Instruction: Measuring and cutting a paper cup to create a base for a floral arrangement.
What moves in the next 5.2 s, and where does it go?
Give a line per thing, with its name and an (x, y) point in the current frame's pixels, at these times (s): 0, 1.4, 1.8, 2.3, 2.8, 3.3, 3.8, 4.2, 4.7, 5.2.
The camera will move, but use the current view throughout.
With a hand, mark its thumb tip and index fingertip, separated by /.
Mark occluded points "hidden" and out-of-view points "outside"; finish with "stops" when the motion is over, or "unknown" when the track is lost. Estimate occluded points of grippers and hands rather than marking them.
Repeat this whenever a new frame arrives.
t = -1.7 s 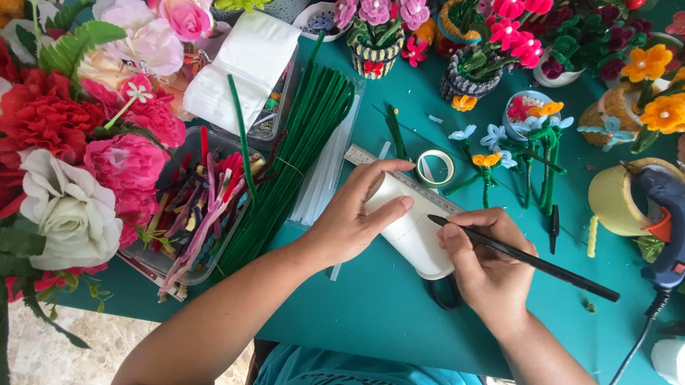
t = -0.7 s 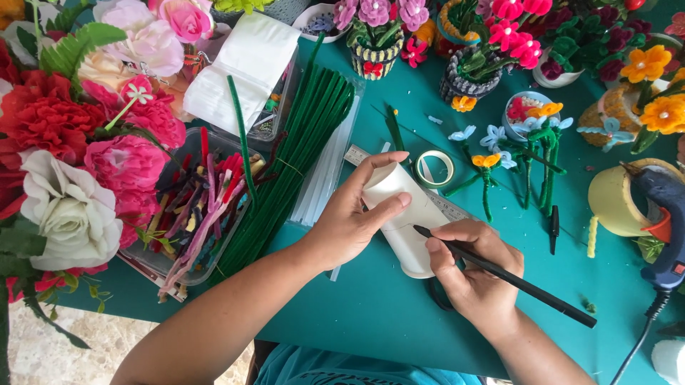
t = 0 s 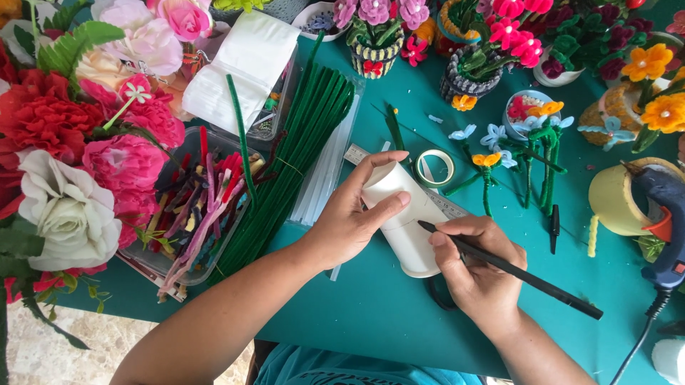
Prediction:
white paper cup: (407, 220) (409, 220) (411, 224) (403, 253) (413, 255) stops
black pen: (511, 269) (521, 243) (504, 259) (523, 247) (506, 252) (553, 259) (592, 290) outside (645, 138) (593, 153)
black pen cap: (554, 228) (554, 228) (554, 228) (554, 228) (554, 228) (560, 220) (487, 201) (482, 117) (465, 121) (469, 135)
left hand: (401, 195)/(407, 156) (404, 196)/(407, 157) (404, 203)/(413, 161) (425, 284)/(456, 220) (405, 192)/(419, 180) (398, 190)/(407, 175) (461, 229)/(468, 172) (461, 112)/(470, 108) (448, 116)/(460, 109) (463, 133)/(469, 128)
right hand: (441, 236)/(445, 231) (454, 218)/(452, 213) (436, 250)/(456, 213) (470, 198)/(482, 190) (463, 205)/(474, 196) (569, 238)/(573, 230) (501, 221)/(526, 221) outside/(624, 124) (566, 120)/(548, 126) (497, 138)/(501, 131)

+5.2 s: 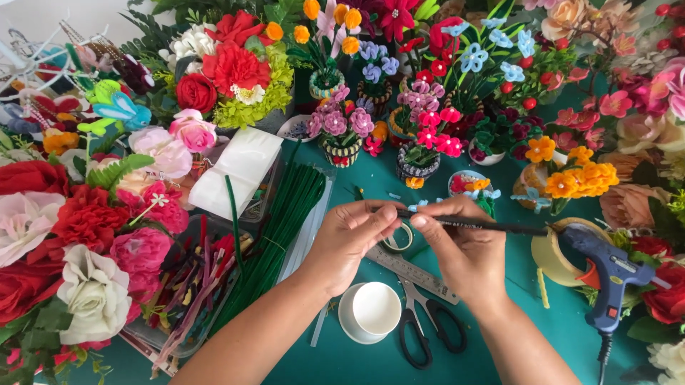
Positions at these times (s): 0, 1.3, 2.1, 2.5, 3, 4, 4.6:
white paper cup: (370, 311) (371, 286) (295, 225) (347, 254) (329, 234) (278, 211) (309, 222)
black pen: (476, 224) (516, 279) stops
black-handled scissors: (422, 313) (417, 311) (467, 311) (428, 241) (418, 244) (405, 316) (398, 316)
left hand: (394, 212)/(402, 208) (374, 312)/(383, 254) (232, 204)/(274, 180) (317, 235)/(328, 208) (316, 229)/(306, 205) (242, 213)/(257, 183) (283, 220)/(291, 184)
right hand: (415, 215)/(418, 210) (414, 343)/(431, 316) (472, 378)/(467, 366) (384, 273)/(396, 278) (415, 277)/(393, 276) (411, 360)/(405, 352) (385, 360)/(387, 354)

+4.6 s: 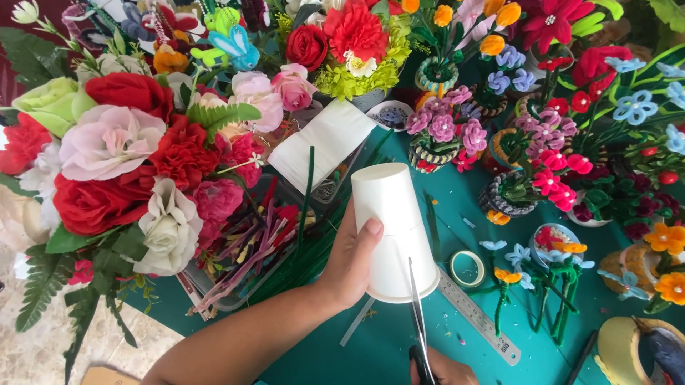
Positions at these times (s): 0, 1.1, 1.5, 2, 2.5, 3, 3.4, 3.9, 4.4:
white paper cup: (394, 232) (402, 235) (406, 238) (409, 239) (405, 235) (403, 237) (402, 237) (394, 232) (395, 225)
black-handled scissors: (421, 337) (419, 335) (421, 334) (419, 333) (419, 330) (420, 331) (421, 332) (417, 333) (521, 337)
left hand: (375, 225)/(384, 183) (391, 228)/(395, 186) (394, 231)/(397, 191) (395, 225)/(401, 193) (394, 224)/(399, 191) (394, 228)/(398, 192) (392, 228)/(394, 190) (378, 220)/(386, 187) (365, 206)/(351, 169)
right hand: (399, 379)/(402, 373) (363, 358)/(365, 351) outside (353, 351)/(363, 344) (396, 381)/(405, 375) (398, 379)/(401, 380) (411, 344)/(425, 355) (394, 378)/(405, 375) (467, 371)/(468, 368)

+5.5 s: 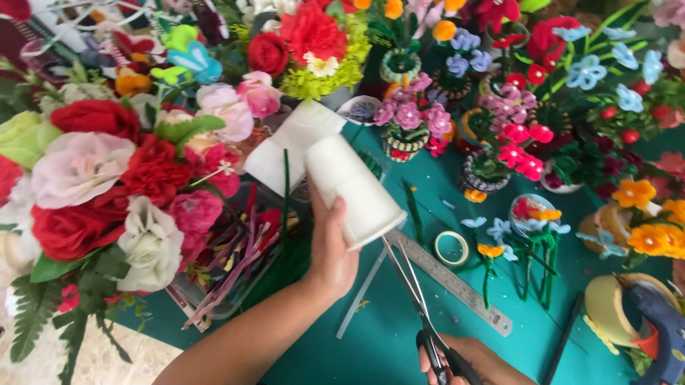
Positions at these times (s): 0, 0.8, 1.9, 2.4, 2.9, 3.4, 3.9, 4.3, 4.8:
white paper cup: (354, 191) (376, 212) (377, 216) (383, 229) (379, 221) (384, 225) stops
left hand: (337, 202)/(312, 166) (379, 235)/(342, 172) (382, 241)/(345, 171) (386, 252)/(345, 176) (381, 244)/(340, 170) (388, 251)/(347, 171) (385, 246)/(346, 171) (388, 248)/(344, 171) (388, 251)/(345, 174)
right hand: (424, 338)/(419, 365) (428, 364)/(416, 366) (425, 367)/(419, 365) (409, 362)/(414, 363) (429, 357)/(446, 354) (431, 355)/(422, 350) (419, 343)/(427, 349) (413, 336)/(427, 338) (419, 346)/(424, 348)

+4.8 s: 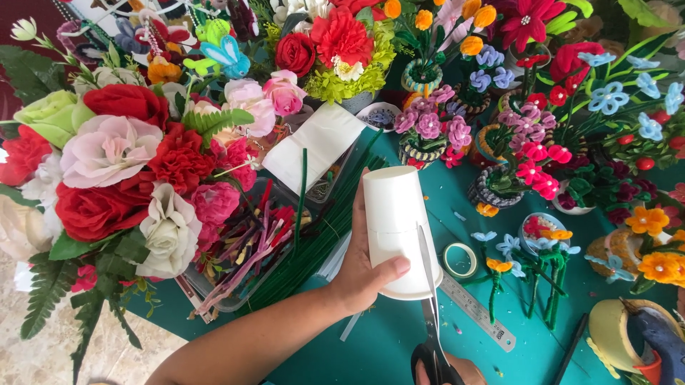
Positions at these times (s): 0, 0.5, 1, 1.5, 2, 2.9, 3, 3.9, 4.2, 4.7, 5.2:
white paper cup: (400, 233) (399, 231) (397, 231) (395, 230) (395, 231) (365, 202) (402, 228) (473, 281) (452, 277) (417, 234) (401, 218)
black-handled scissors: (431, 326) (430, 327) (429, 327) (429, 329) (429, 329) (528, 342) (548, 344) (603, 313) (570, 312) (570, 311) (435, 328)
left hand: (404, 257)/(364, 176) (402, 255)/(365, 173) (400, 254)/(363, 176) (399, 253)/(361, 176) (398, 251)/(359, 175) (374, 226)/(326, 162) (402, 251)/(380, 178) (459, 312)/(441, 290) (444, 296)/(440, 272) (411, 246)/(401, 220) (385, 216)/(381, 205)

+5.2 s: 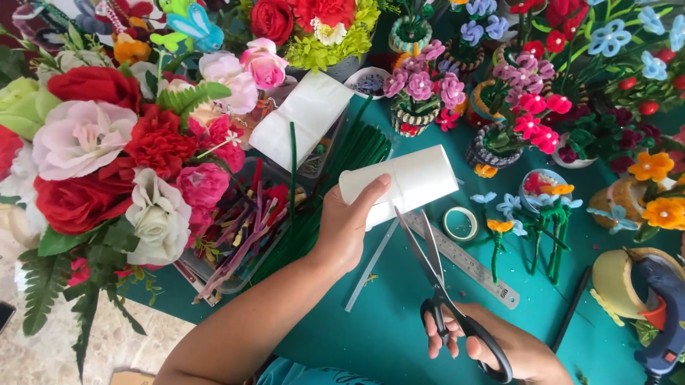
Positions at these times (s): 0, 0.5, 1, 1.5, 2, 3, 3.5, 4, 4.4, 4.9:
white paper cup: (399, 185) (403, 190) (406, 191) (395, 183) (393, 182) (389, 176) (387, 177) (390, 179) (390, 180) (394, 183)
black-handled scissors: (440, 291) (439, 280) (439, 274) (440, 274) (438, 274) (437, 270) (437, 271) stops
left hand: (383, 184)/(378, 173) (391, 190)/(383, 177) (397, 194)/(392, 182) (386, 185)/(384, 175) (387, 187)/(379, 175) (386, 190)/(383, 173) (386, 191)/(383, 175) (392, 196)/(389, 185) (392, 198)/(390, 183) (398, 203)/(396, 187)
right hand: (473, 333)/(425, 341) (469, 316)/(426, 332) (482, 315)/(434, 334) (476, 313)/(437, 332) (475, 307)/(429, 335) (460, 311)/(437, 326) (453, 314)/(439, 328) (451, 319)/(434, 332) (442, 316)/(434, 332) (443, 318)/(435, 332)

